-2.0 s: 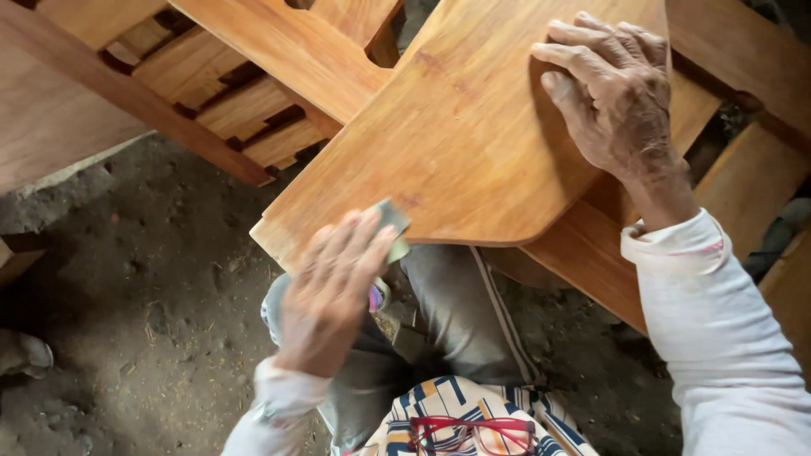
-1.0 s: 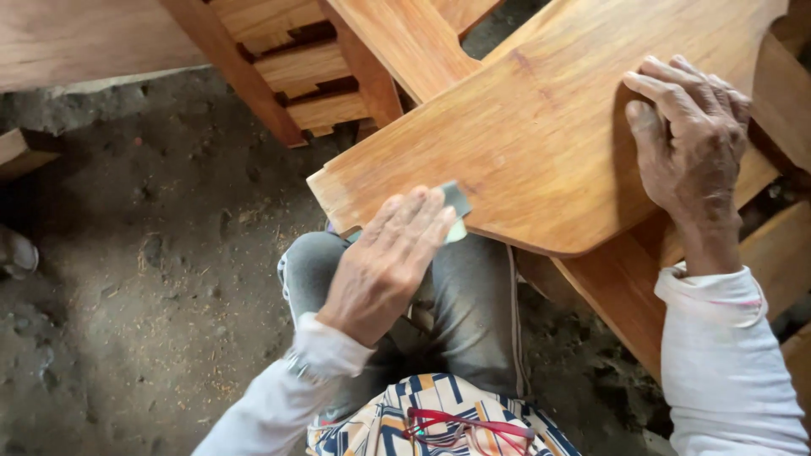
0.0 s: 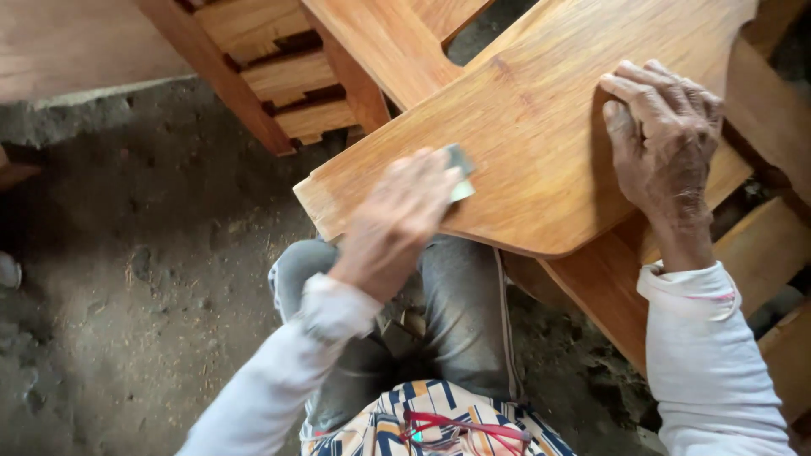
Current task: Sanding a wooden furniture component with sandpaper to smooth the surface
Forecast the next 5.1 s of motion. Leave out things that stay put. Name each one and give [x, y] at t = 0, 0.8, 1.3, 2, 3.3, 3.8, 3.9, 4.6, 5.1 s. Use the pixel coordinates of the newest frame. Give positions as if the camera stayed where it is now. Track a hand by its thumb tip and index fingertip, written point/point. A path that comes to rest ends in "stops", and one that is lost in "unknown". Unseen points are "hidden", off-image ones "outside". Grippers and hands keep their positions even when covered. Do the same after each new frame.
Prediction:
small folded gray-green sandpaper: [456, 171] [504, 133] [429, 193] [484, 165] [395, 228] [554, 148] [494, 179] [426, 181] [445, 128]
left hand: [448, 203]/[452, 166] [496, 172]/[499, 133] [418, 226]/[428, 187] [473, 200]/[480, 156] [370, 266]/[400, 225] [526, 175]/[545, 144] [466, 199]/[494, 166] [392, 204]/[425, 163] [418, 162]/[437, 128]
right hand: [609, 101]/[605, 84] [609, 105]/[605, 89] [614, 105]/[611, 86] [612, 106]/[611, 89] [618, 102]/[615, 86] [625, 94]/[625, 71] [623, 95]/[623, 73] [616, 96]/[613, 81] [608, 91]/[605, 81]

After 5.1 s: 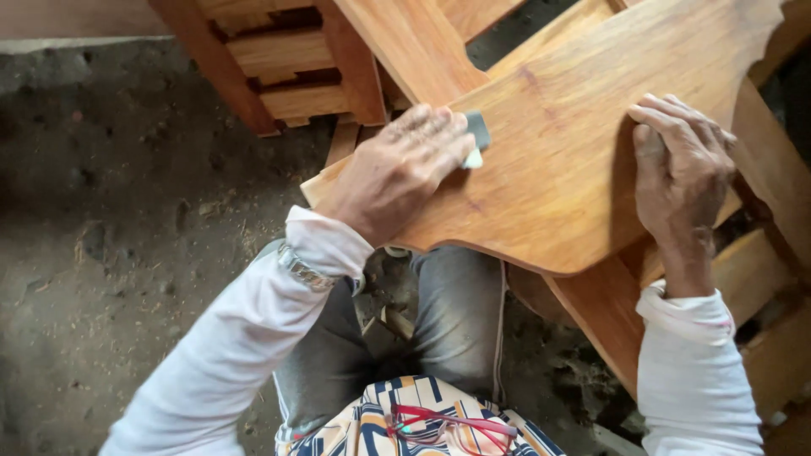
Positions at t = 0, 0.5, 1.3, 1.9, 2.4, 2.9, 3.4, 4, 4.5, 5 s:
small folded gray-green sandpaper: [473, 138] [424, 153] [441, 121] [456, 167] [441, 220] [417, 255] [536, 217] [527, 240] [426, 250] [603, 168]
left hand: [439, 168]/[465, 137] [391, 173]/[422, 149] [411, 134]/[441, 119] [421, 192]/[443, 167] [407, 244]/[434, 216] [386, 282]/[416, 252] [501, 243]/[528, 218] [489, 267]/[522, 238] [394, 278]/[423, 248] [566, 184]/[593, 170]
right hand: [633, 124]/[629, 115] [630, 124]/[628, 113] [628, 122]/[623, 109] [621, 119]/[620, 106] [626, 122]/[621, 106] [628, 125]/[622, 115] [631, 127]/[623, 112] [670, 128]/[675, 98] [681, 139]/[724, 103] [753, 128]/[757, 91]

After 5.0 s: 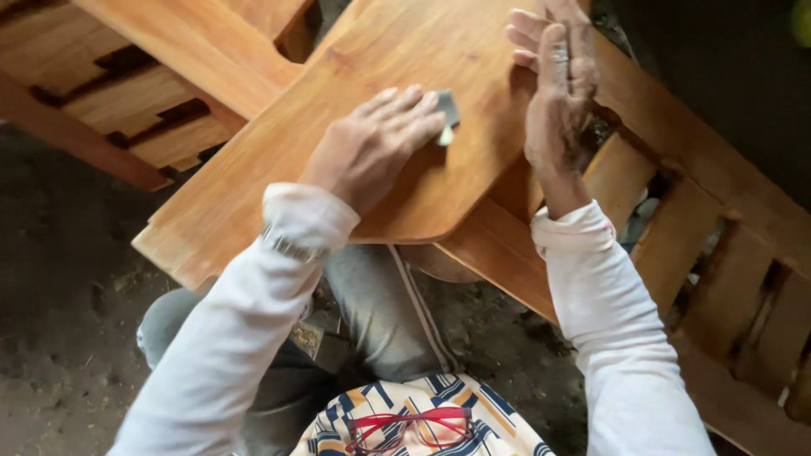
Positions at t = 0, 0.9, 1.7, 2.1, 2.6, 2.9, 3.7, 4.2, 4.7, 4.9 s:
small folded gray-green sandpaper: [445, 115] [430, 253] [461, 192] [382, 178] [419, 152] [356, 204] [534, 44] [546, 22] outside outside
left hand: [416, 142]/[436, 121] [400, 284]/[434, 245] [424, 206]/[463, 178] [350, 199]/[384, 169] [399, 177]/[423, 135] [310, 236]/[353, 199] [503, 51]/[534, 33] [523, 31]/[542, 17] outside outside
right hand: [555, 33]/outside [568, 46]/[553, 11] [638, 49]/[595, 37] [594, 50]/[566, 17] [622, 54]/[579, 9] [630, 60]/[585, 15] [666, 87]/[612, 41] [663, 91]/[605, 47] [659, 93]/[607, 44] [654, 93]/[606, 46]

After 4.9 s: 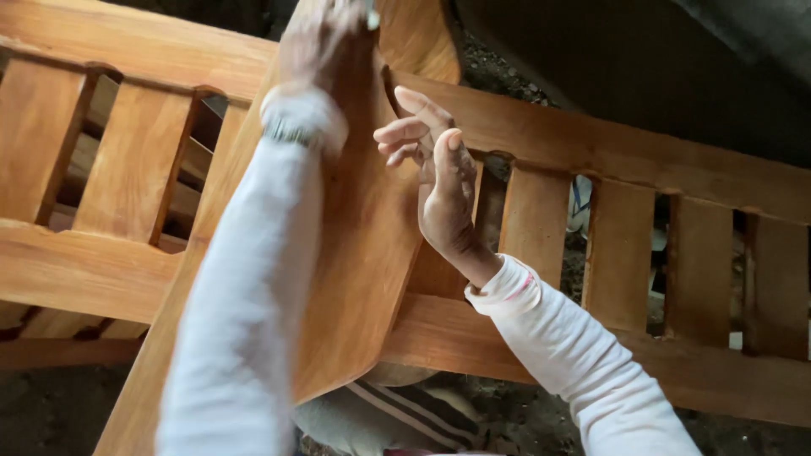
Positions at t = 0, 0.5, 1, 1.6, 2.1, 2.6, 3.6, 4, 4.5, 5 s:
small folded gray-green sandpaper: [370, 14] [344, 15] [291, 188] [335, 28] [231, 261] [336, 75] [384, 80] [406, 221] [412, 235] [417, 148]
left hand: [364, 32]/[357, 21] [323, 34]/[317, 12] [261, 214]/[289, 178] [335, 49]/[328, 42] [201, 307]/[231, 258] [325, 94]/[328, 70] [395, 128]/[389, 92] [390, 259]/[400, 216] [396, 270]/[407, 226] [413, 181]/[413, 148]
right hand: [457, 133]/[404, 92] [453, 136]/[398, 96] [458, 132]/[405, 93] [461, 122]/[405, 86] [446, 133]/[391, 95] [475, 129]/[424, 73] [485, 107]/[429, 62] [445, 86]/[418, 70] [457, 88]/[414, 74] [487, 76]/[443, 67]

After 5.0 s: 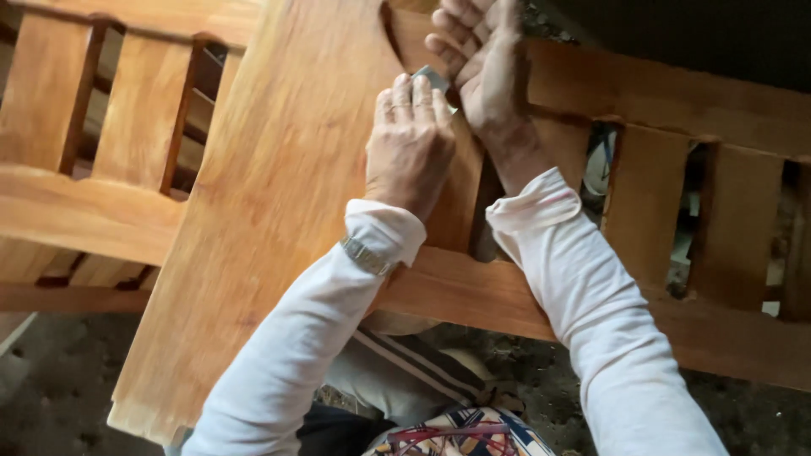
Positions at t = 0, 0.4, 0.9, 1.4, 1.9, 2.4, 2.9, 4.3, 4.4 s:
small folded gray-green sandpaper: [433, 87] [435, 136] [416, 205] [424, 101] [375, 266] [404, 154] [378, 174] [329, 245] [292, 316]
left hand: [430, 124]/[430, 88] [425, 171]/[432, 131] [408, 248]/[417, 200] [413, 152]/[421, 109] [363, 319]/[375, 263] [393, 193]/[405, 147] [369, 208]/[378, 163] [321, 289]/[328, 235] [286, 374]/[291, 313]
right hand: outside [497, 4]/outside [493, 5]/outside [463, 5]/[433, 14] [455, 16]/[422, 41] [457, 12]/[421, 34] [440, 27]/[414, 39] [447, 25]/[420, 43] [445, 25]/[419, 45]

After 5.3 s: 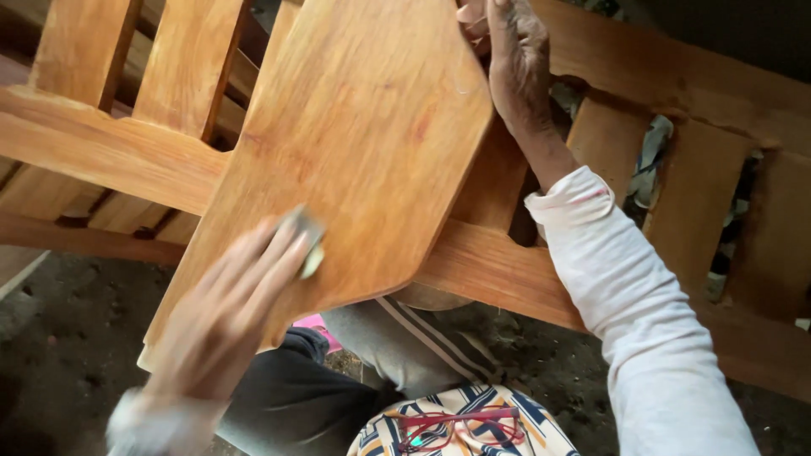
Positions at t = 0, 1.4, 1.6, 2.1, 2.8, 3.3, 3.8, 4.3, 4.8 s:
small folded gray-green sandpaper: [304, 238] [330, 64] [317, 106] [262, 294] outside [186, 296] [207, 203] [143, 393] [147, 358]
left hand: [269, 281]/[304, 231] [262, 83]/[278, 49] [290, 44]/[299, 7] [226, 351]/[258, 291] [389, 14]/outside [221, 312]/[213, 300] [51, 374]/[62, 339] [92, 364]/[119, 301] [101, 357]/[132, 294]
right hand: [500, 5]/[464, 25] outside/[458, 14] outside/[458, 11] outside/[460, 11] outside [202, 336]/[115, 307] [230, 218]/[210, 196] [162, 392]/[130, 389] [160, 361]/[134, 344]

